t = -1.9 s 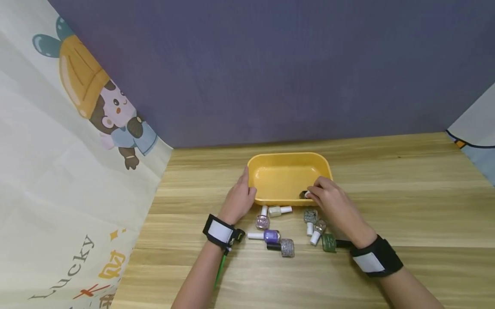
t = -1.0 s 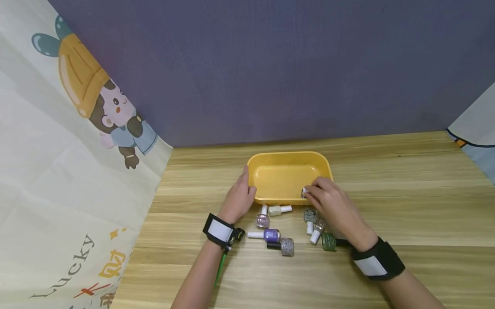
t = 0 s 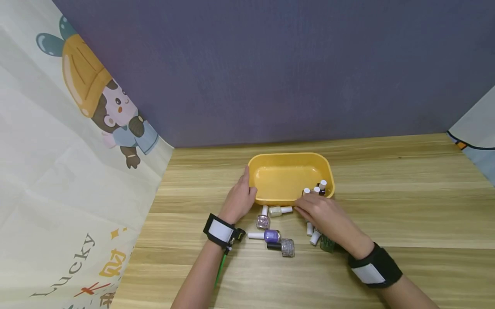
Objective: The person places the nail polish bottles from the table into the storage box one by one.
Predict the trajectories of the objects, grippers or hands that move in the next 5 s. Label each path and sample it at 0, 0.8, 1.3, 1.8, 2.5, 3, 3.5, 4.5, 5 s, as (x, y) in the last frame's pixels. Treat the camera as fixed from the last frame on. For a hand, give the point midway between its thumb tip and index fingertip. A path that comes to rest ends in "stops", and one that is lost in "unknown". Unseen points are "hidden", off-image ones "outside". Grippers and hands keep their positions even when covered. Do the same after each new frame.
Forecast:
right hand: (296, 209) (297, 215) (296, 221) (296, 220) (294, 219) (291, 216) (284, 216) (283, 211) (285, 207)

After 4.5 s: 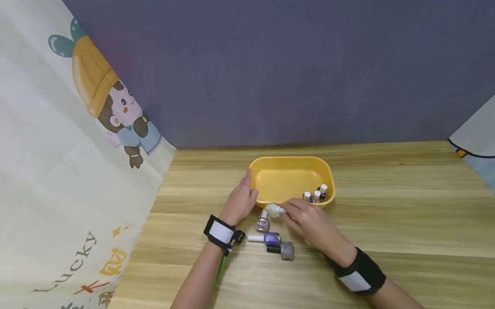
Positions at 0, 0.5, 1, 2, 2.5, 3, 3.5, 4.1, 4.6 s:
pale cream nail polish bottle: (275, 209) (277, 206) (280, 203) (288, 195) (291, 194) (296, 195) (299, 196) stops
right hand: (284, 213) (286, 209) (290, 206) (298, 199) (299, 197) (300, 197) stops

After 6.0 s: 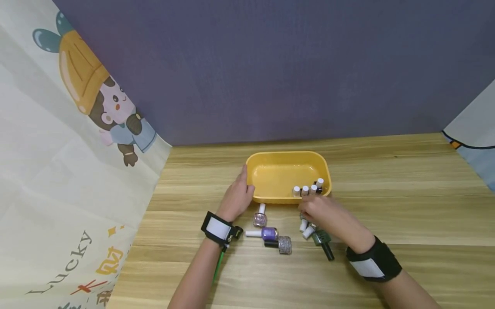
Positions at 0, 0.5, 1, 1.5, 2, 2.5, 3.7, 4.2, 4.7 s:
gray-green glitter polish bottle with white cap: (304, 221) (303, 224) (301, 223) (299, 221) (298, 219) (297, 218) (288, 208) (285, 201) (286, 193)
right hand: (306, 217) (309, 224) (309, 224) (306, 223) (303, 221) (300, 220) (287, 211) (287, 206) (289, 198)

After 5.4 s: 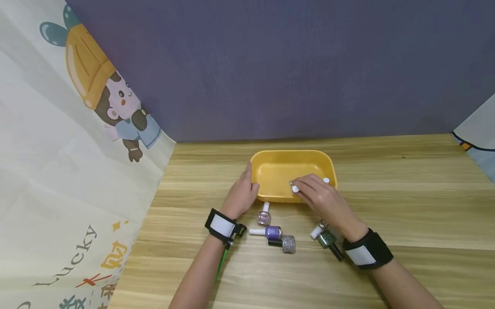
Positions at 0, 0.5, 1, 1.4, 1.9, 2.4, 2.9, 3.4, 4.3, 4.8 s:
right hand: (298, 193) (295, 194) (295, 193) (296, 192) (296, 192) (297, 193) (297, 193) (296, 189) (275, 210) (260, 222)

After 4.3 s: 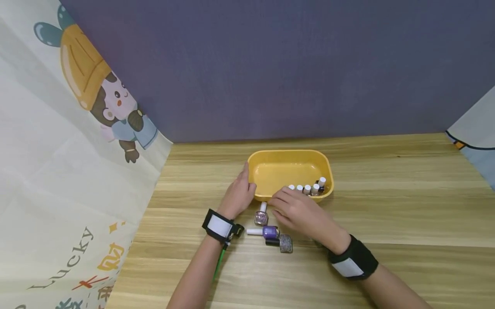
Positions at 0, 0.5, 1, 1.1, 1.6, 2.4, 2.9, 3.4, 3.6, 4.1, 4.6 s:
purple nail polish bottle: (266, 232) (266, 232) (266, 232) (266, 232) (251, 228) (256, 224) (260, 222) (262, 216) (264, 213) (267, 203) (276, 195)
right hand: (272, 209) (257, 222) (257, 225) (256, 226) (256, 232) (261, 230) (264, 227) (266, 222) (267, 220) (273, 212) (279, 203)

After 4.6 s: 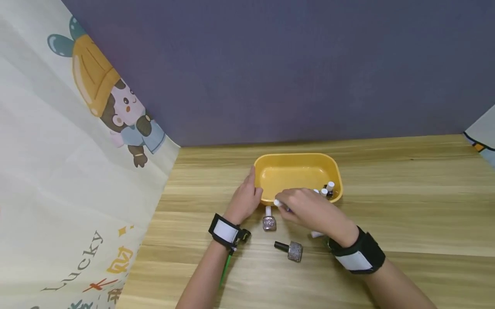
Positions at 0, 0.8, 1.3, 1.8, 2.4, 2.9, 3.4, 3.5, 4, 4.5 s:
purple nail polish bottle: (280, 204) (292, 191) (302, 184) (307, 180) (312, 174) (313, 172) (315, 169) (315, 169) (318, 170) (320, 172)
right hand: (285, 208) (296, 197) (305, 188) (308, 185) (312, 179) (314, 174) (317, 171) (317, 170) (321, 170) (323, 172)

